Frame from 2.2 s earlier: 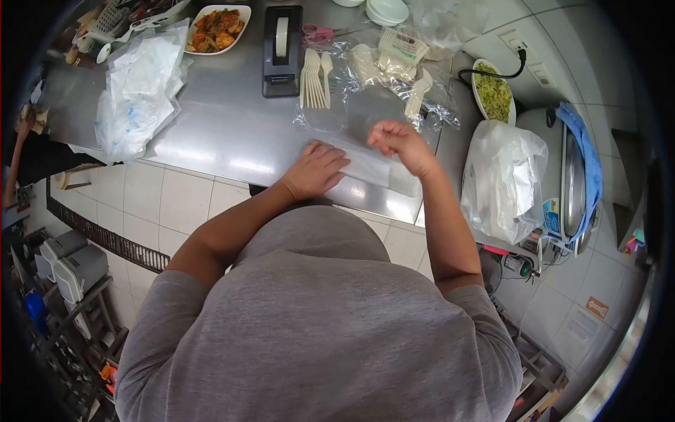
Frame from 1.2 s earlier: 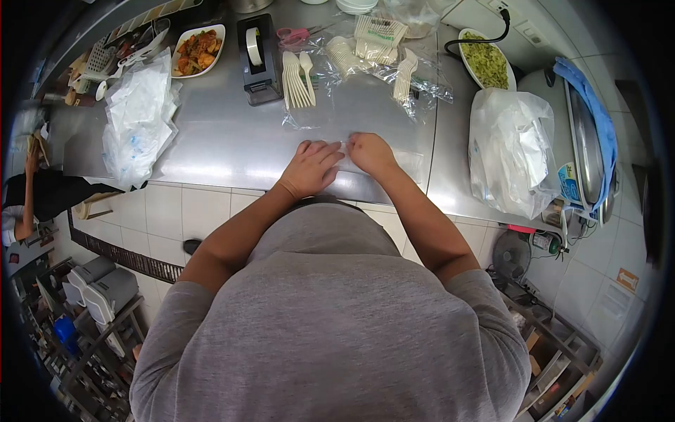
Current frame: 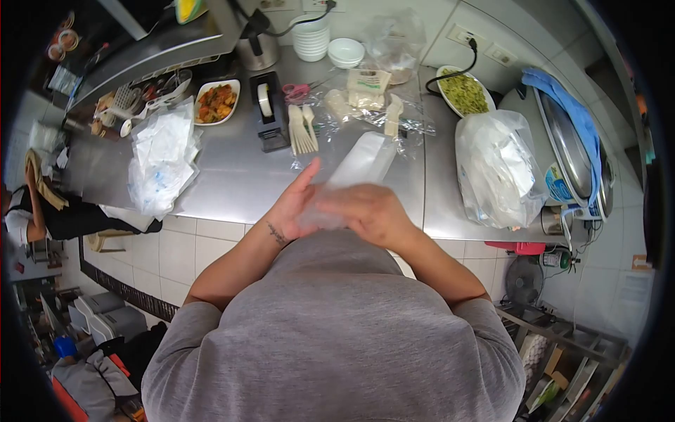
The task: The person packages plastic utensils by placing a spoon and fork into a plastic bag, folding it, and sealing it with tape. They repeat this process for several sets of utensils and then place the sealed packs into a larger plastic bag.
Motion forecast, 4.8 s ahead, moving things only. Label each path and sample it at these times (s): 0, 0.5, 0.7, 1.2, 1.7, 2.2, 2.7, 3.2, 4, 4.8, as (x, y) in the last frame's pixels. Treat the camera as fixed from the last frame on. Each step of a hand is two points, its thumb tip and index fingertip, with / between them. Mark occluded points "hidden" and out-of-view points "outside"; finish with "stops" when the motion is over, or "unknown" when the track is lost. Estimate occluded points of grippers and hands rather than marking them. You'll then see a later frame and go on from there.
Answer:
clear plastic bag with napkin and utensils: (356, 174) (256, 147) (235, 160) (190, 176) (190, 155) (200, 154) (264, 153) (482, 140) hidden hidden
clear plastic bag with white napkin: hidden hidden hidden hidden hidden hidden hidden (155, 148) (261, 178) (308, 183)
cream plastic spoon: hidden hidden hidden hidden hidden hidden hidden hidden (304, 121) (328, 166)
left hand: (320, 161)/(353, 178) (255, 178)/(262, 155) (225, 179)/(232, 161) (180, 187)/(196, 171) (176, 152)/(195, 147) (188, 152)/(210, 146) (187, 144)/(198, 138) (167, 140)/(165, 149) (268, 177)/(263, 182) (324, 148)/(324, 144)
right hand: (342, 206)/(329, 195) (263, 166)/(264, 164) (260, 147)/(263, 146) (260, 115)/(262, 125) (258, 142)/(260, 152) (196, 158)/(210, 158) (276, 150)/(281, 152) (480, 154)/(480, 153) (322, 136)/(327, 136) (401, 125)/(405, 130)

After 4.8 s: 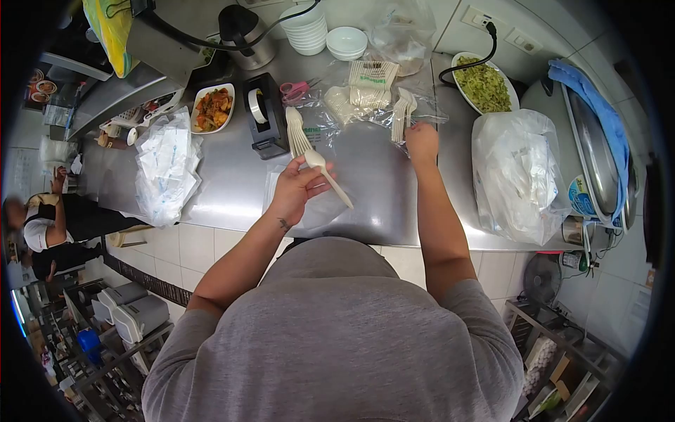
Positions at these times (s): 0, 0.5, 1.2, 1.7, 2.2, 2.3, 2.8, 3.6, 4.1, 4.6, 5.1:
clear plastic bag with white napkin: (306, 200) (306, 200) (306, 200) (296, 203) (324, 203) (329, 200) (347, 213) (358, 206) (368, 195) stops
cream plastic spoon: (327, 176) (353, 182) (353, 175) (360, 198) (359, 193) (368, 192) (359, 200) (360, 204) (361, 191) stops
cream plastic fork: (408, 114) (395, 176) (357, 184) (361, 204) (359, 199) (368, 197) (359, 205) (360, 208) (362, 194) stops
left hand: (316, 163)/(318, 156) (349, 173)/(344, 162) (343, 170)/(344, 168) (305, 204)/(309, 188) (341, 202)/(348, 178) (330, 195)/(337, 172) (355, 211)/(362, 184) (350, 219)/(345, 184) (356, 208)/(350, 174) (358, 209)/(349, 175) (365, 213)/(351, 174)
right hand: (409, 126)/(414, 130) (410, 207)/(413, 200) (399, 193)/(395, 189) (391, 198)/(392, 196) (386, 191)/(387, 189) (394, 187)/(395, 186) (373, 196)/(375, 194) (396, 186)/(389, 176) (404, 211)/(408, 214) (437, 196)/(444, 181) (409, 185)/(425, 163)

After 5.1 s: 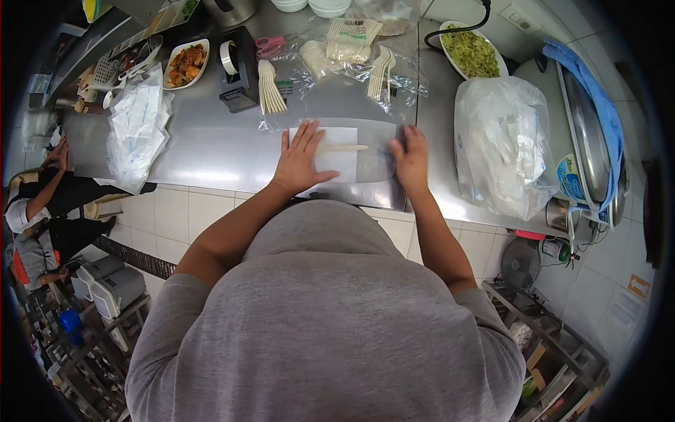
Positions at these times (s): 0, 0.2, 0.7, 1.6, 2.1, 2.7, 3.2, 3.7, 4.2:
clear plastic bag with white napkin: (343, 152) (343, 151) (344, 153) (339, 150) (336, 149) (329, 147) (314, 144) (313, 144) (305, 157)
left hand: (334, 168)/(321, 127) (335, 170)/(322, 129) (334, 170)/(322, 129) (293, 169)/(293, 164) (286, 142)/(284, 146) (290, 141)/(285, 136) (297, 160)/(299, 144) (296, 160)/(298, 147) (295, 164)/(296, 150)
right hand: (384, 142)/(402, 121) (390, 162)/(392, 160) (426, 155)/(428, 155) (374, 186)/(372, 167) (388, 143)/(383, 146) (336, 171)/(337, 150) (284, 118)/(291, 97) (225, 95)/(227, 99) (279, 87)/(275, 93)

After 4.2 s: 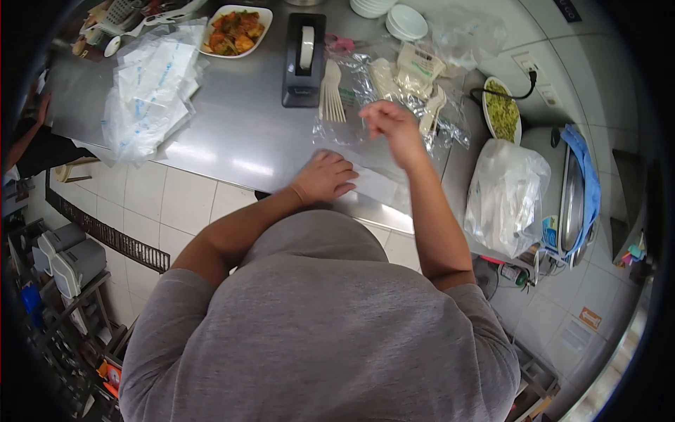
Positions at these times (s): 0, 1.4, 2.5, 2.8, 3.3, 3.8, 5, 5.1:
clear plastic bag with white napkin: (371, 184) (382, 187) (370, 175) (307, 107) (233, 101) (202, 83) (224, 100) (245, 112)
left hand: (351, 183)/(355, 170) (356, 188)/(363, 163) (359, 166)/(375, 164) (291, 156)/(308, 120) (219, 113)/(239, 96) (184, 99)/(202, 83) (210, 108)/(222, 103) (225, 118)/(238, 113)
right hand: (372, 110)/(365, 113) (419, 198)/(427, 204) (348, 237)/(339, 230) (308, 147)/(309, 139) (269, 80)/(293, 63) (301, 95)/(301, 96) (217, 115)/(230, 111) (250, 117)/(267, 112)

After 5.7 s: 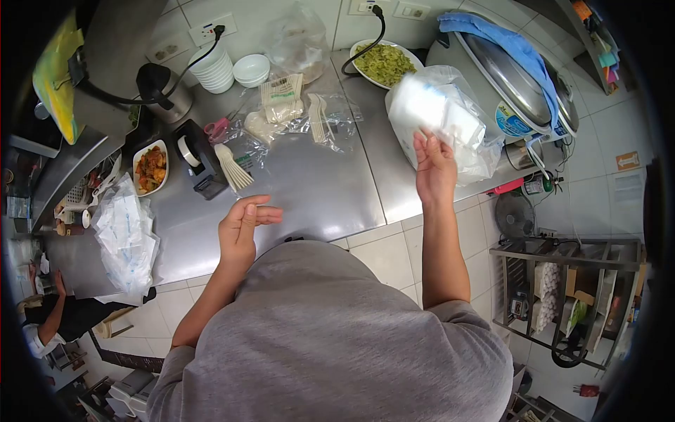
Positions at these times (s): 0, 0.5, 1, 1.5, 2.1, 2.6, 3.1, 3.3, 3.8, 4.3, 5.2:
blue-printed clear bag with napkin: hidden hidden (123, 221) (233, 220) (259, 216) (289, 211) (289, 211) (289, 211) (289, 211) (289, 211) (285, 205)
blue-printed clear bag with napkin: hidden hidden hidden (204, 228) (217, 228) (217, 232) (193, 230) stops
cream plastic spoon: hidden hidden hidden hidden hidden hidden (225, 156) (233, 152) (290, 147) (285, 160) (347, 161)
cream plastic fork: hidden hidden hidden hidden hidden hidden (329, 115) (350, 119) (295, 151) (290, 163) (345, 160)
left hand: (250, 203)/(267, 196) (195, 204)/(195, 199) (130, 229)/(130, 235) (226, 204)/(221, 210) (282, 210)/(271, 214) (217, 243)/(204, 230) (245, 164)/(240, 163) (242, 159)/(240, 157) (302, 157)/(304, 162) (295, 167)/(302, 166) (299, 184)/(288, 180)
right hand: (424, 135)/(423, 127) (339, 185)/(336, 181) (301, 200)/(299, 197) (236, 224)/(240, 221) (283, 206)/(285, 206) (339, 126)/(342, 125) (340, 122)/(343, 121) (365, 131)/(366, 130) (324, 170)/(323, 161) (321, 183)/(315, 172) (380, 167)/(377, 164)

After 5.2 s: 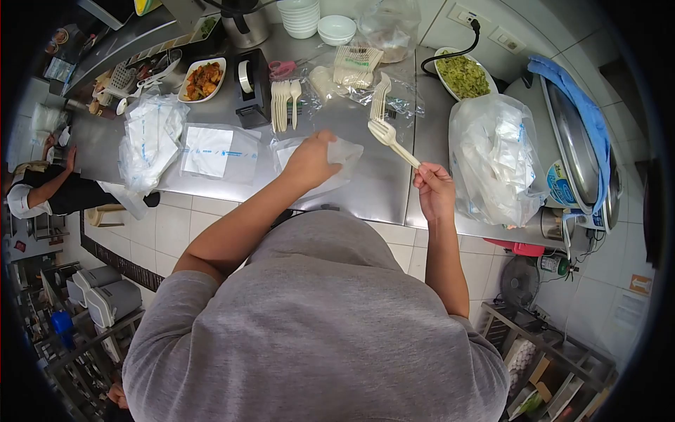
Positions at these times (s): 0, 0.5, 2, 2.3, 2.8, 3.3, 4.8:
blue-printed clear bag with napkin: (316, 165) (328, 175) (352, 175) (344, 176) (345, 175) (343, 172) (346, 167)
cream plastic spoon: (394, 145) (334, 168) hidden (340, 185) (335, 183) (337, 179) (345, 170)
cream plastic fork: (393, 142) (334, 169) hidden (340, 186) (335, 184) (336, 180) (344, 171)
left hand: (339, 146)/(331, 137) (371, 161)/(366, 160) (333, 194)/(332, 149) unknown
right hand: (424, 165)/(422, 160) (370, 168)/(370, 169) (344, 184)/(356, 157) (369, 178)/(384, 151) (345, 190)/(347, 167) (370, 209)/(373, 186) (391, 174)/(391, 161)

